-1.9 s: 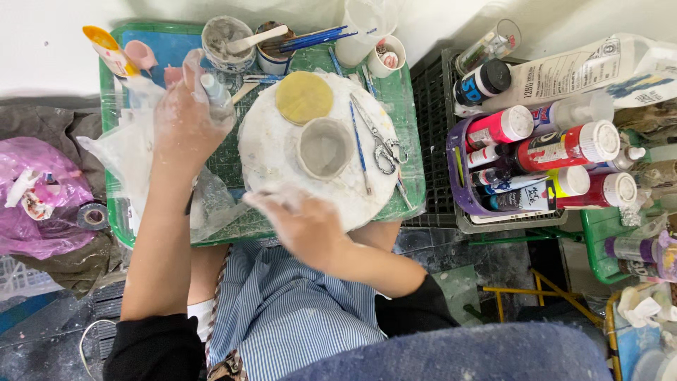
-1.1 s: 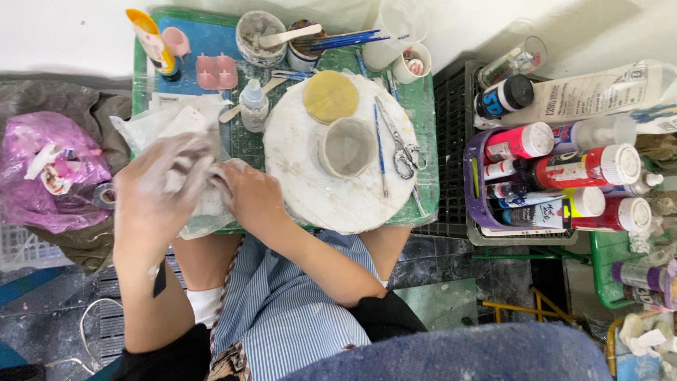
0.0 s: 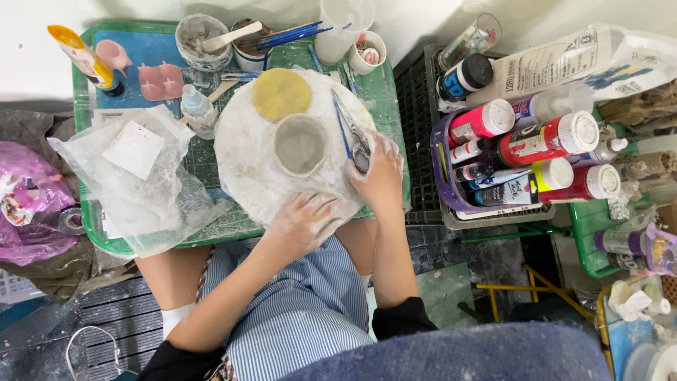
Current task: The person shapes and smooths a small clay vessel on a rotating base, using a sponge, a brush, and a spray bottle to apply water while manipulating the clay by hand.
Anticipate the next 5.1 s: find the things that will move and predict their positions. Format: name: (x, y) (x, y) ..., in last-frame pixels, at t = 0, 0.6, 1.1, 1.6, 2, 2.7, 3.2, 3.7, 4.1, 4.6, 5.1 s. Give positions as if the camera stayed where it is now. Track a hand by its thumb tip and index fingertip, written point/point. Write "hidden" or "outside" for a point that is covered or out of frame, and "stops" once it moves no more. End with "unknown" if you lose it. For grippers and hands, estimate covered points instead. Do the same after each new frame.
round yellow sponge: (281, 94) (303, 87) (370, 90) (324, 179) (316, 168) (341, 178) (361, 134) stops
small clear spray bottle with pale blue top: (199, 111) (199, 111) (199, 111) (199, 111) (199, 111) (199, 111) (202, 103) (329, 211) (329, 208) (327, 204) (326, 200)
metal scissors: (358, 144) (366, 142) (380, 140) stops
small grey clay vessel: (300, 144) (300, 144) (300, 144) (306, 124) stops
left hand: (337, 224)/(337, 205) (295, 208)/(296, 190) (280, 187)/(277, 166) (300, 163)/(301, 153) (300, 169)/(299, 154) (296, 167)/(293, 131) (201, 118)/(184, 97) (330, 230)/(319, 195) (290, 172)/(295, 141) (286, 172)/(296, 140) (319, 221)/(304, 174)
right hand: (347, 163)/(363, 129) (332, 128)/(324, 90) (396, 87)/(394, 74) (326, 192)/(326, 172) (317, 169)/(311, 146) (361, 184)/(371, 176) (340, 158)/(364, 128) (305, 218)/(325, 196) (328, 195)/(330, 167) (331, 196)/(318, 171) (326, 217)/(339, 177)

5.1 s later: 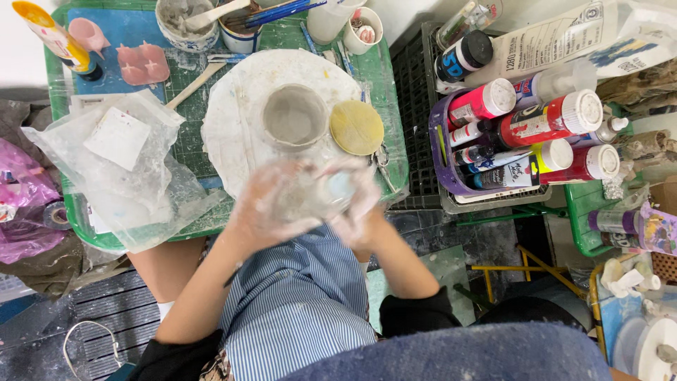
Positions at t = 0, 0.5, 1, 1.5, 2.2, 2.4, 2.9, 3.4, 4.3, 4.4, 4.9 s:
round yellow sponge: (357, 128) (357, 121) (352, 174) (318, 177) (296, 151) (297, 152) (433, 138) (422, 195) (372, 190) (379, 193) (389, 196)
thin blue paintbrush: (373, 128) (373, 128) (373, 128) (373, 128) (373, 128) (373, 128) (373, 128) (373, 128) (352, 175) (358, 170) (385, 160)
small clear spray bottle with pale blue top: (323, 195) (190, 94) (194, 85) (190, 95) stops
metal scissors: (380, 157) (380, 157) (380, 157) (380, 157) (380, 157) (380, 157) (380, 167) (229, 246) (202, 173) stops
small grey clay vessel: (295, 116) (295, 116) (295, 116) (295, 116) (302, 113) (305, 115) (310, 113) stops
left hand: (315, 216)/(298, 168) (205, 103)/(165, 74) (215, 105)/(146, 61) (268, 154)/(262, 125) (277, 160)/(282, 124) (272, 166)/(268, 129) (367, 218)/(377, 190) (230, 271)/(239, 248) (240, 220)/(219, 197) (239, 219)/(216, 197) (266, 212)/(255, 196)
right hand: (322, 212)/(336, 170) (363, 153)/(357, 127) (370, 164)/(370, 150) (332, 191)/(323, 174) (302, 152)/(297, 138) (295, 153)/(291, 138) (450, 137)/(455, 126) (447, 193)/(449, 181) (361, 164)/(369, 152) (366, 170)/(373, 157) (384, 166)/(385, 155)

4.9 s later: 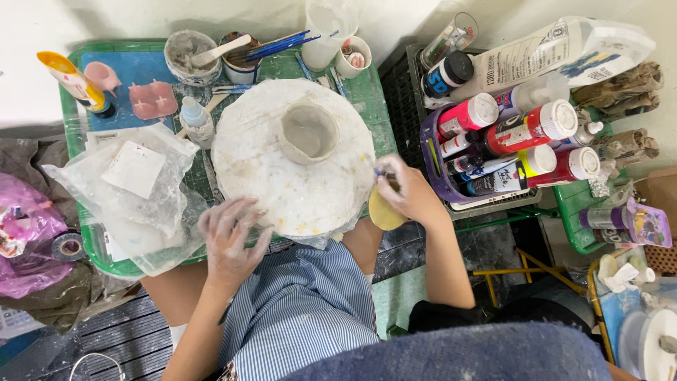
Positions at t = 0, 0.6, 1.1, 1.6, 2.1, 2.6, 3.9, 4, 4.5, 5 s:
round yellow sponge: (386, 207) (252, 194) (245, 162) (226, 158) (261, 202) stops
thin blue paintbrush: (380, 174) (409, 143) outside (409, 27) (339, 197) (358, 205) (345, 185) (347, 185) (347, 181) (337, 180)
left hand: (269, 229)/(259, 213) (255, 209)/(240, 184) (255, 182)/(222, 150) (298, 185)/(268, 146) (276, 174)/(281, 142) (283, 163)/(289, 152) (291, 169)/(294, 156) (290, 171)/(293, 155) (289, 168)/(290, 161) (277, 163)/(277, 148)
right hand: (380, 180)/(380, 169) (400, 150)/(398, 144) outside (409, 27)/(419, 11) (323, 188)/(341, 184) (334, 184)/(348, 186) (337, 183)/(340, 159) (339, 182)/(341, 159) (339, 178)/(345, 155) (329, 159)/(345, 132)

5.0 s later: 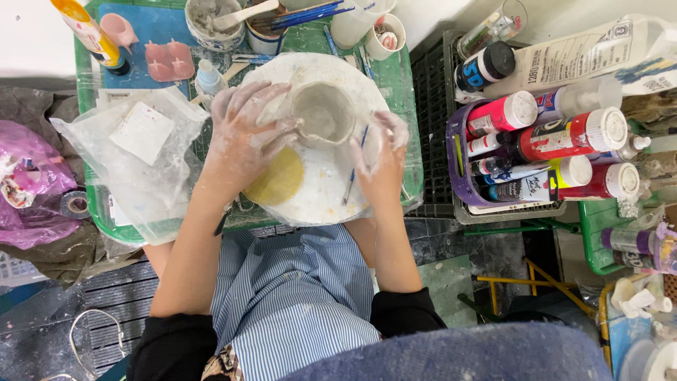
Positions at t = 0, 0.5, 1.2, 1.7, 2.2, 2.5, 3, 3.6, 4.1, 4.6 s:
thin blue paintbrush: (355, 164) hidden hidden hidden (368, 115) stops
left hand: (293, 140)/(295, 124) (297, 143)/(296, 133) (278, 140)/(283, 120) (289, 175)/(287, 152) (295, 172)/(291, 143) (291, 172)/(286, 144) (298, 176)/(293, 148) (309, 150)/(311, 139) (298, 150)/(311, 129) (289, 146)/(309, 124)
right hand: (347, 141)/(367, 114) (314, 147)/(316, 135) (307, 146)/(311, 134) (305, 148)/(304, 128) (312, 159)/(311, 136) (328, 160)/(329, 144) (320, 149)/(325, 138) (329, 153)/(330, 144) (322, 156)/(326, 137) (316, 158)/(323, 133)

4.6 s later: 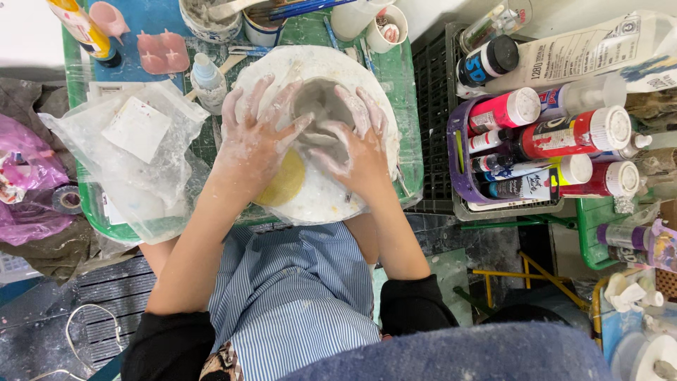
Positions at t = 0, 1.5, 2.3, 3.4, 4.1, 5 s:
round yellow sponge: (280, 179) (280, 179) (269, 171) (345, 71) stops
small clear spray bottle with pale blue top: (208, 84) (208, 84) (208, 84) (208, 84) (243, 50) (210, 96)
small grey clay vessel: (322, 110) (322, 111) (321, 109) (340, 122) (340, 122) (339, 133)
left hand: (285, 142)/(306, 119) (285, 138)/(303, 113) (301, 204)/(294, 179) (288, 185)/(278, 155) (259, 50)/outside (218, 99)/(190, 46)
right hand: (313, 155)/(320, 129) (304, 148)/(315, 136) (319, 148)/(328, 137) (370, 129)/(377, 109) (385, 122)/(380, 106) (332, 116)/(320, 86)

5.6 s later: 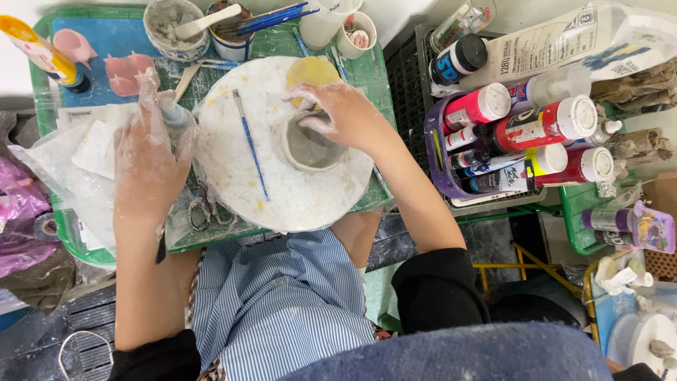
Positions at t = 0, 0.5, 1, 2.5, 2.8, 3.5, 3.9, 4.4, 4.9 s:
left hand: (195, 133)/(146, 74) (292, 145)/(280, 111) (295, 146)/(289, 105) (281, 123)/(285, 107) (285, 132)/(285, 114) (298, 129)/(289, 105) (298, 125)/(293, 115) stops
right hand: (303, 124)/(289, 92) (306, 126)/(286, 88) (317, 117)/(308, 83) (311, 125)/(309, 114) (311, 123)/(309, 104) (316, 114)/(313, 99) (309, 119)/(308, 108) (318, 119)/(317, 102) (314, 122)/(314, 106)

